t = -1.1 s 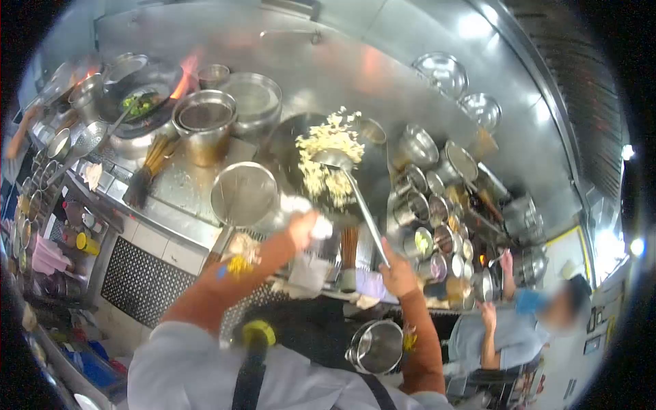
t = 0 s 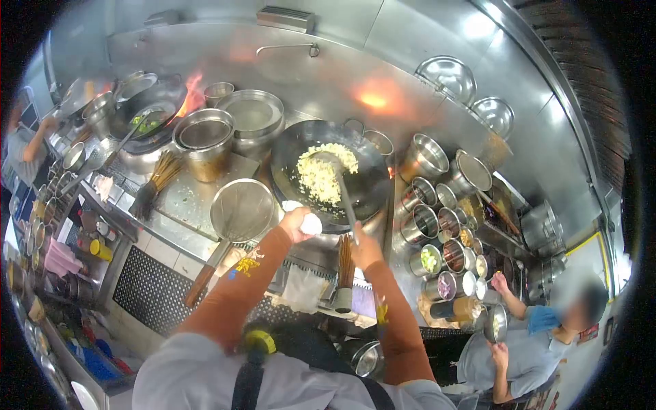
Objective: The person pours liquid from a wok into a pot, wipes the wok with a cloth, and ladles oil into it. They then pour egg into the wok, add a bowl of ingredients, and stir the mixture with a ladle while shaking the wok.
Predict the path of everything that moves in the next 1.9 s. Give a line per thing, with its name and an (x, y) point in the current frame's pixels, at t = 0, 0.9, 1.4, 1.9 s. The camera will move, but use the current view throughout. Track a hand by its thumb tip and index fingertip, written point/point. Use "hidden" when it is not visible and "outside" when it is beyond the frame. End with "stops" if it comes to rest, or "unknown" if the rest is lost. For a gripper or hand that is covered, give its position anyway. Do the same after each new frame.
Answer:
large black wok: (330, 174) (317, 200) (314, 185) (318, 177)
long-handled metal ladle: (344, 195) (364, 223) (352, 220) (349, 159)
white cloth: (305, 218) (306, 280) (317, 243) (317, 223)
left hand: (310, 209)/(313, 212) (313, 258)/(321, 259) (316, 234)/(323, 233) (319, 213)/(323, 218)
right hand: (359, 246)/(362, 222) (397, 267)/(392, 241) (379, 277)/(375, 261) (379, 101)/(381, 114)

